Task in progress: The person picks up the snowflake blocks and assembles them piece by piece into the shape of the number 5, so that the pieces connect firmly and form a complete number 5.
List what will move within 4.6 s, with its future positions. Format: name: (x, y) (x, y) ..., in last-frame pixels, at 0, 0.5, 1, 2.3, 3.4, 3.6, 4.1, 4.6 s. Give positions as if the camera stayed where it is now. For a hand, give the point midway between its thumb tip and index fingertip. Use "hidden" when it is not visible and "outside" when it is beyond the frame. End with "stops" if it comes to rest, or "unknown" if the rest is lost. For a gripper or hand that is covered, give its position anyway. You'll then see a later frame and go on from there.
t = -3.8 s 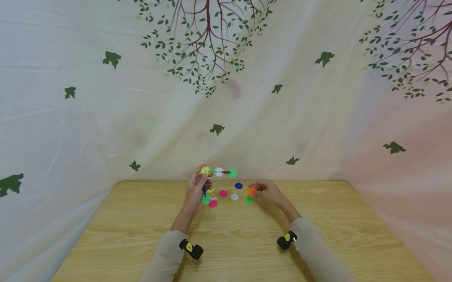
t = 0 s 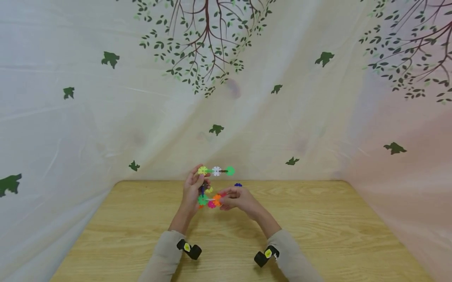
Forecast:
green snowflake block: (250, 201) (250, 201) (250, 201) (250, 201) (232, 194) (227, 195) (225, 197) (223, 198)
right hand: (220, 198) (230, 194) (247, 193) (251, 202) (233, 194) (230, 195) (227, 198) (226, 199)

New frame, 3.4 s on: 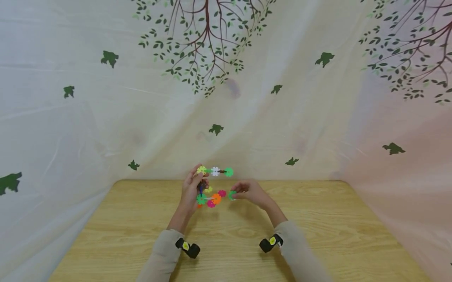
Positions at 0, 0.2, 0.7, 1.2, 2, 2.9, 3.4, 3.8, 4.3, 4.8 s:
orange snowflake block: (217, 199) (217, 198) (215, 198) (215, 195) (213, 191) (213, 190) (214, 190) (215, 190) (220, 189) (221, 189)
green snowflake block: (232, 194) (227, 195) (224, 197) (223, 198) (221, 194) (221, 192) (222, 191) (223, 191) (228, 189) (229, 190)
left hand: (202, 169) (201, 169) (201, 168) (198, 167) (193, 167) (197, 169) (199, 171) (199, 174) (211, 181) (213, 181)
right hand: (233, 194) (229, 195) (227, 198) (225, 199) (222, 195) (221, 193) (221, 192) (223, 192) (228, 190) (228, 191)

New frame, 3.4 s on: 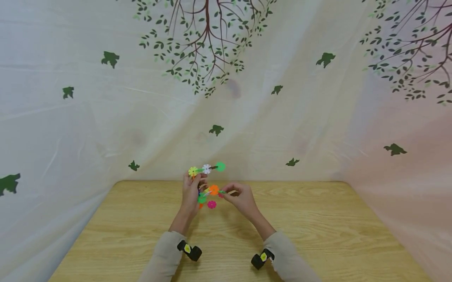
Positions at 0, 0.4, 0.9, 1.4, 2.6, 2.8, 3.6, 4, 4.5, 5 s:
multicolored snowflake block assembly: (200, 186) (201, 186) (203, 186) (203, 186) (205, 189) (205, 193) (211, 217) (213, 219) stops
orange snowflake block: (214, 190) (216, 191) (220, 189) (221, 190) (223, 191) (225, 193) (228, 209) (230, 210) stops
green snowflake block: (222, 192) (223, 192) (228, 189) (229, 191) (231, 193) (232, 193) (233, 207) (236, 207) stops
left hand: (199, 172) (199, 174) (211, 182) (213, 182) (208, 180) (207, 180) (204, 208) stops
right hand: (222, 193) (223, 193) (228, 191) (228, 192) (230, 192) (231, 194) (234, 207) stops

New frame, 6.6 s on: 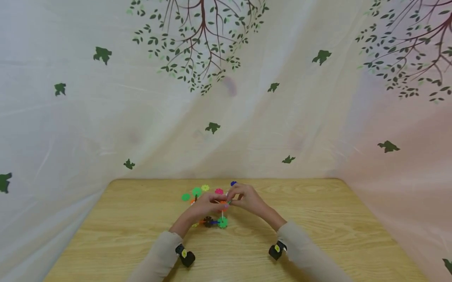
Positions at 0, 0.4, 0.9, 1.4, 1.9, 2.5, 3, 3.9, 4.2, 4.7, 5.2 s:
white snowflake block: (230, 196) (230, 196) (229, 195) (233, 197) (237, 189) (232, 190) (231, 192) (230, 195) stops
right hand: (228, 203) (233, 190) (231, 194) (234, 196) (238, 186) (234, 188) (231, 190) (231, 193) stops

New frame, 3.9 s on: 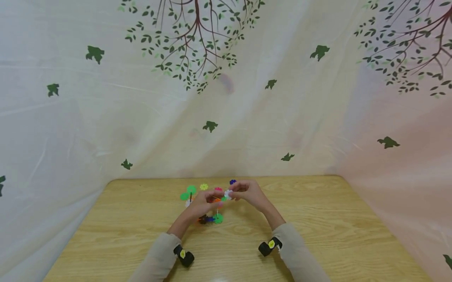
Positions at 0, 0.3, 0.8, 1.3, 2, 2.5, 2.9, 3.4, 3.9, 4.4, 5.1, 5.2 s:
right hand: (230, 192) (228, 193) (229, 194) (228, 195) (226, 194) (234, 185) (238, 184) (237, 185) (234, 184) (236, 188) stops

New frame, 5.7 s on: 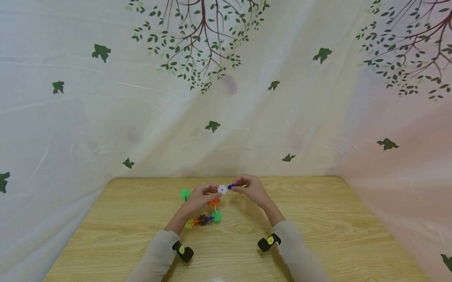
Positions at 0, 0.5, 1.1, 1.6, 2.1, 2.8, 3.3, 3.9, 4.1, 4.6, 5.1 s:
multicolored snowflake block assembly: (203, 219) (202, 220) (203, 223) (204, 224) (199, 225) (196, 226) stops
orange snowflake block: (215, 203) (214, 203) (213, 204) (213, 205) (211, 207) (208, 208) stops
white snowflake block: (222, 190) (221, 189) (219, 191) (220, 192) (219, 193) (218, 194) (212, 191) stops
blue snowflake block: (232, 186) (230, 188) (230, 188) (229, 191) (227, 193) (225, 196) (219, 192) (219, 192) (218, 191) (220, 192) (222, 192)
pink snowflake block: hidden hidden hidden hidden (221, 189) (221, 189) (221, 189) (220, 190) (221, 194) (228, 200) (234, 197)
right hand: (233, 186) (231, 189) (230, 189) (229, 192) (229, 194) (226, 197) (222, 192) (220, 192) (222, 195) (229, 201) (233, 194)

